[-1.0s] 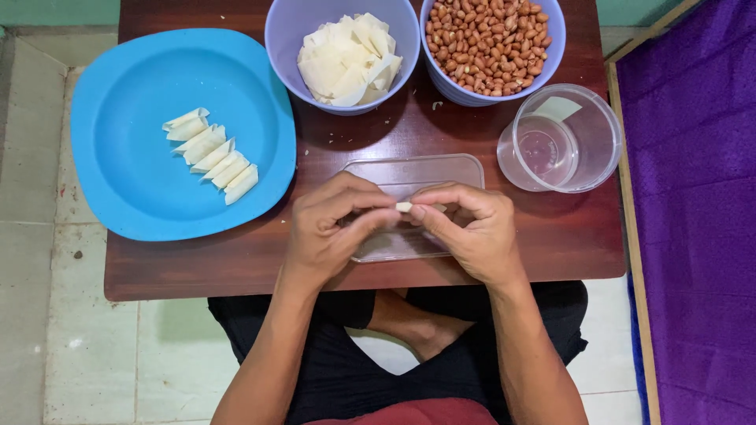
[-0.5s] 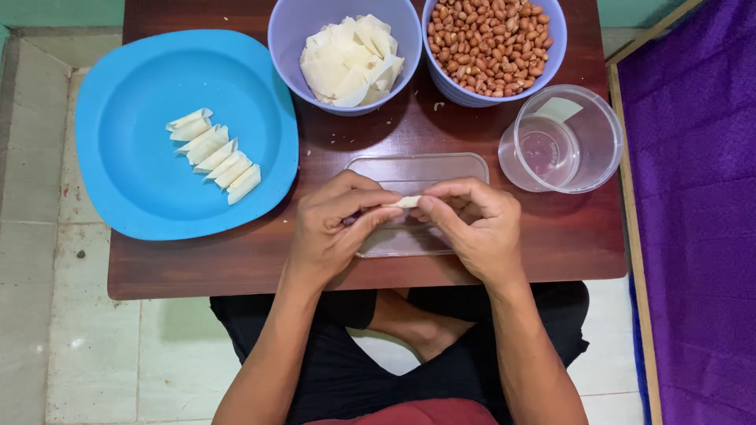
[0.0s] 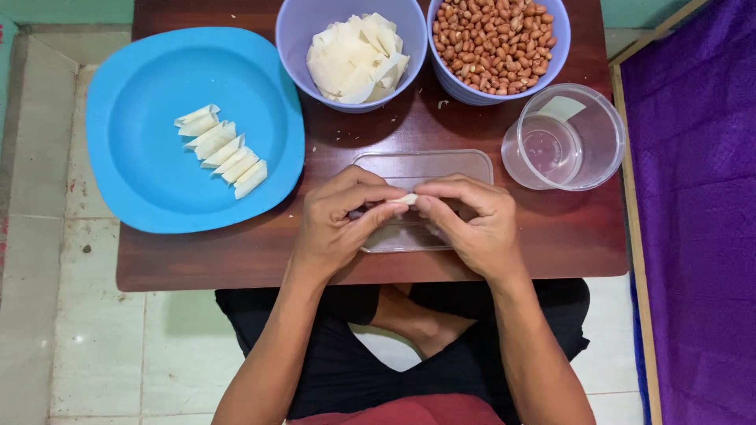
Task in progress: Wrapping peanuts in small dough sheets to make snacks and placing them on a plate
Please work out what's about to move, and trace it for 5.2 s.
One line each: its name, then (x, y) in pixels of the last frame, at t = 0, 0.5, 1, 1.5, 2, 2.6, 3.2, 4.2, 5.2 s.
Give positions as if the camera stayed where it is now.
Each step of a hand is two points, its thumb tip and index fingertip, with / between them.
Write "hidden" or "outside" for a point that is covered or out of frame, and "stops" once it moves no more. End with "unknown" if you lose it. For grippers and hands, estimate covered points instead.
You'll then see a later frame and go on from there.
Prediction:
small rolled white dough snack: (406, 199) (247, 190) (195, 99) (202, 109) (201, 109) stops
thin white dough sheet: hidden hidden hidden hidden hidden hidden hidden (414, 195) (438, 204)
left hand: (406, 204)/(408, 194) (227, 203)/(224, 191) (166, 100)/(173, 107) (171, 99)/(150, 129) (169, 96)/(160, 125) (269, 52)/(281, 58) (287, 27)/(300, 27) (355, 173)/(414, 163) (425, 203)/(435, 200)
right hand: (419, 198)/(416, 191) (236, 193)/(228, 189) (188, 89)/(174, 97) (200, 87)/(182, 104) (202, 88)/(173, 97) (352, 56)/(343, 44) (345, 76)/(347, 78) (445, 200)/(443, 175) (461, 186)/(458, 181)

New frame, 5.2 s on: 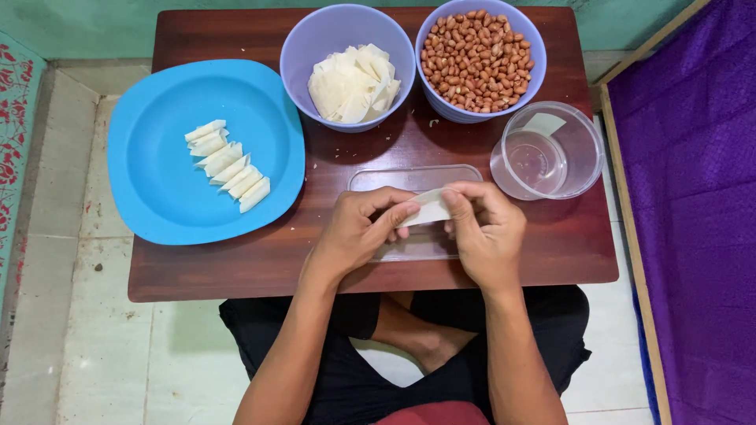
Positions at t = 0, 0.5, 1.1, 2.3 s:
thin white dough sheet: (428, 208) (408, 216) (402, 206) (406, 208)
left hand: (414, 206)/(424, 204) (398, 211)/(407, 188) (404, 209)/(411, 195) (412, 212)/(412, 182)
right hand: (448, 191)/(446, 186) (425, 219)/(427, 211) (421, 214)/(427, 192) (417, 207)/(414, 199)

